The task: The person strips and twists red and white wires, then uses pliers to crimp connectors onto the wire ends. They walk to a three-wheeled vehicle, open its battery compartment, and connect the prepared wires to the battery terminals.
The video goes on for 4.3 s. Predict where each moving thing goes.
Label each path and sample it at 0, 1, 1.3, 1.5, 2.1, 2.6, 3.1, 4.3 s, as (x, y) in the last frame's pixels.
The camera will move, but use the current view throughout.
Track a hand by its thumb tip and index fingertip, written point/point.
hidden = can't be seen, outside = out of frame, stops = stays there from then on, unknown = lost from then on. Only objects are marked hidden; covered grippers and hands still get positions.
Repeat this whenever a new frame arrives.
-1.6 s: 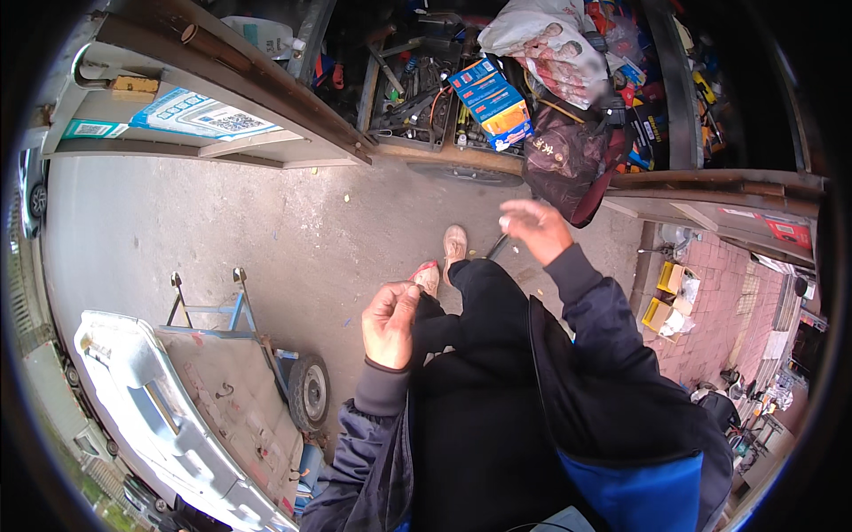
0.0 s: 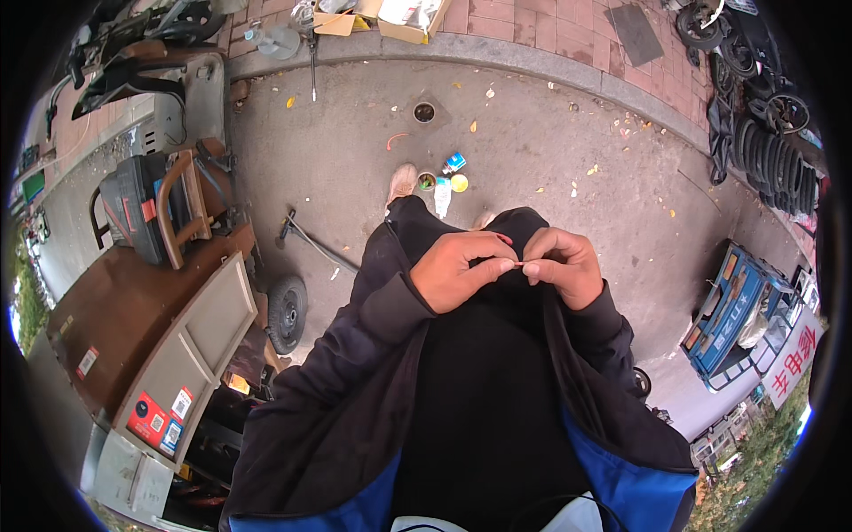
short red wire: (506, 243) (604, 66) (574, 181) (551, 215) (541, 206) (539, 200) (542, 188) (590, 178)
pliers with yellow and blue handles: hidden hidden (426, 183) (426, 183) (426, 183) (426, 180) (420, 192) (543, 121)
left hand: (508, 264)/(512, 264) (641, 79)/(641, 76) (602, 174)/(600, 168) (570, 212)/(568, 206) (539, 222)/(537, 218) (537, 227)/(534, 224) (538, 211)/(538, 207) (602, 175)/(596, 174)
right hand: (529, 268)/(534, 266) (647, 73)/(649, 72) (599, 160)/(599, 158) (566, 190)/(567, 186) (443, 176)/(439, 172) (434, 180)/(435, 177) (444, 171)/(441, 172) (537, 129)/(528, 142)

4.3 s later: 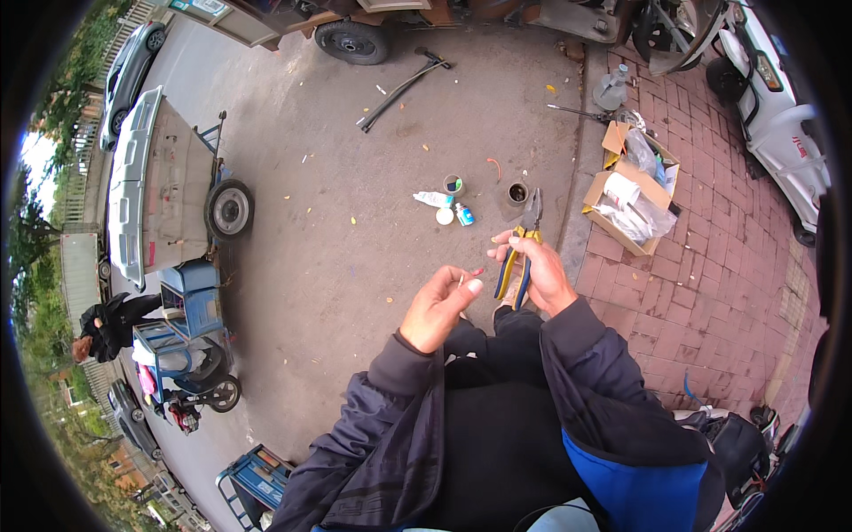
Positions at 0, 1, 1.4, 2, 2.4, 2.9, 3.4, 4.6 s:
short red wire: (470, 275) (321, 348) (329, 355) (351, 348) (343, 366) (348, 349) (368, 366) (344, 362)
pliers with yellow and blue handles: (522, 243) (410, 307) (413, 303) (426, 311) (433, 311) (442, 317) (447, 310) (433, 312)
left hand: (474, 285)/(471, 286) (315, 358)/(327, 354) (323, 362)/(333, 359) (332, 365)/(347, 368) (335, 369)/(351, 368) (339, 375)/(358, 377) (327, 368)/(353, 389) (337, 368)/(353, 374)
right hand: (514, 239)/(500, 235) (371, 391)/(354, 369) (377, 381)/(356, 347) (392, 393)/(363, 348) (400, 380)/(361, 335) (394, 390)/(361, 354) (390, 389)/(386, 378) (381, 380)/(378, 362)

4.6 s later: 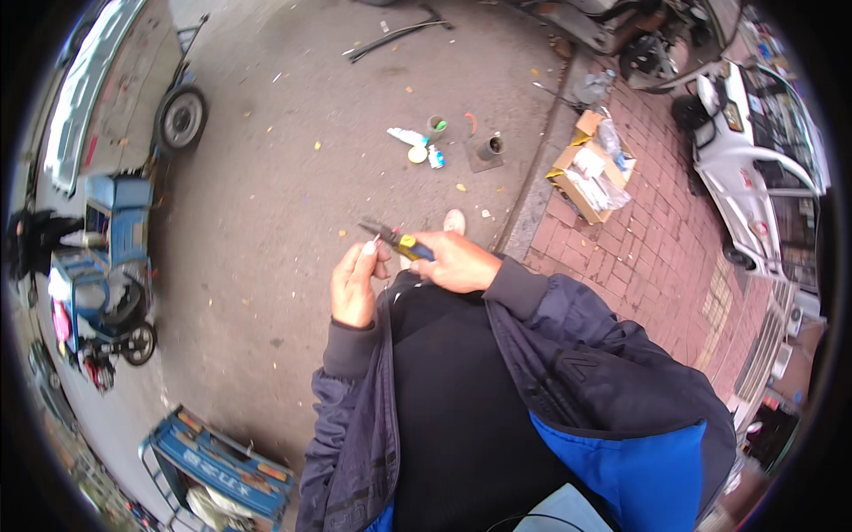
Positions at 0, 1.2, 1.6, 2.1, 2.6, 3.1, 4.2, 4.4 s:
short red wire: (378, 241) (507, 177) (663, 263) (721, 321) (757, 322) (768, 331) (767, 375) (765, 386)
pliers with yellow and blue handles: (402, 242) (484, 181) (484, 181) hidden hidden hidden hidden hidden
left hand: (368, 247)/(384, 259) (503, 170)/(501, 183) (663, 265)/(655, 267) (724, 320)/(718, 322) (755, 326)/(753, 326) (760, 344)/(758, 344) (763, 384)/(762, 385) (761, 395)/(760, 396)
right hand: (416, 268)/(408, 249) (543, 239)/(549, 238) (667, 272)/(661, 268) (722, 325)/(720, 325) (755, 332)/(752, 330) (763, 348)/(761, 347) (762, 387)/(760, 386) (759, 396)/(758, 396)

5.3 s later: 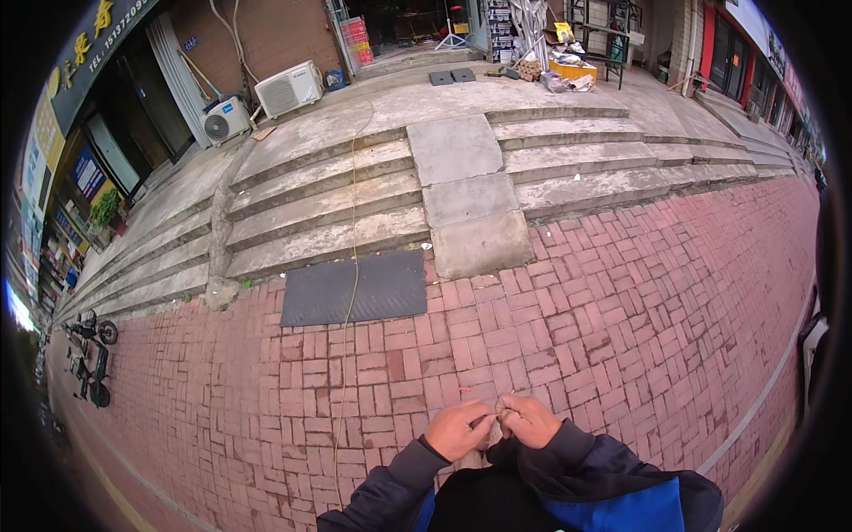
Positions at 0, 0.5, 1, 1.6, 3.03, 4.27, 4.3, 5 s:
short red wire: (477, 406) (448, 149) (455, 58) (398, 36) (403, 0) (377, 3) (377, 3) (379, 29)
left hand: (490, 419)/(492, 411) (447, 151)/(448, 151) (450, 57)/(453, 57) (399, 37)/(400, 38) (402, 2)/(402, 2) (377, 2)/(377, 3) (376, 3)/(376, 4) (379, 28)/(380, 29)
right hand: (505, 414)/(504, 419) (453, 145)/(455, 150) (459, 59)/(459, 62) (401, 33)/(399, 35) outside (386, 2)/(385, 3) (385, 3)/(385, 4) (382, 27)/(382, 29)

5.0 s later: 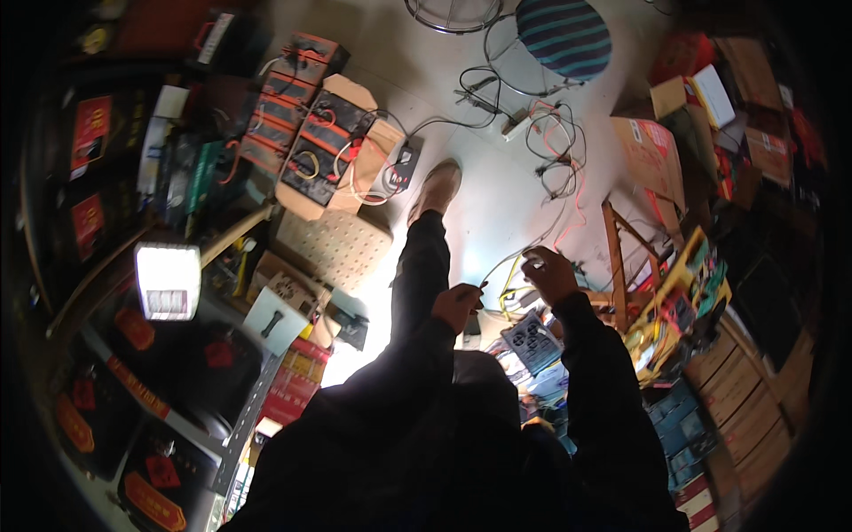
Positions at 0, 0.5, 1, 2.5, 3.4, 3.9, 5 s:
short red wire: (481, 286) (474, 203) (476, 206) outside outside outside outside
wire stripper with dark handles: (477, 96) (477, 96) (458, 89) outside outside outside (344, 530)
left hand: (479, 292)/(482, 295) (466, 203)/(470, 208) (465, 204)/(469, 207) outside outside outside outside
right hand: (524, 267)/(525, 256) (480, 122)/(479, 107) (466, 113)/(464, 111) outside outside outside (339, 527)/(340, 531)

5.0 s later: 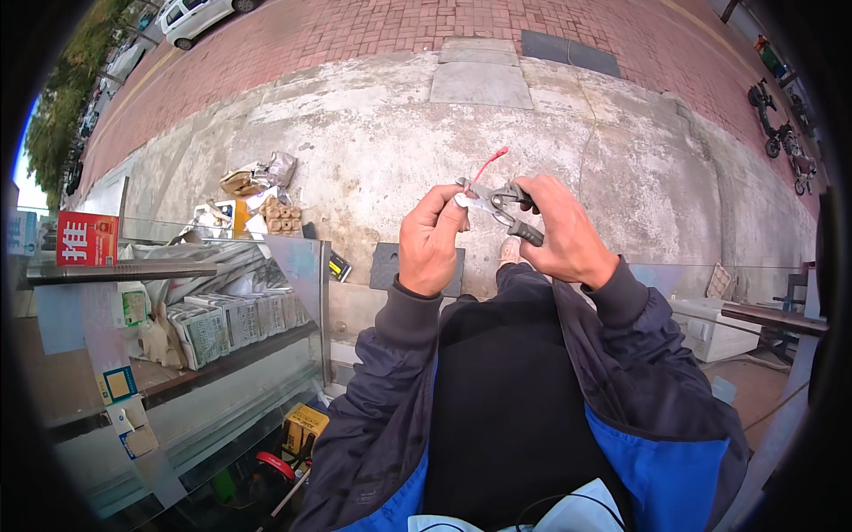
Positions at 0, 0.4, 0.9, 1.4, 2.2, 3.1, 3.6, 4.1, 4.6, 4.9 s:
short red wire: (485, 165) (475, 47) outside outside outside outside outside outside outside outside
wire stripper with dark handles: (498, 203) (482, 71) (450, 0) outside outside outside outside outside outside outside
left hand: (462, 209)/(473, 204) (459, 63)/(464, 62) outside outside outside outside outside outside outside outside
right hand: (531, 246)/(522, 196) (504, 93)/(496, 62) (464, 12)/outside outside outside outside outside outside outside outside

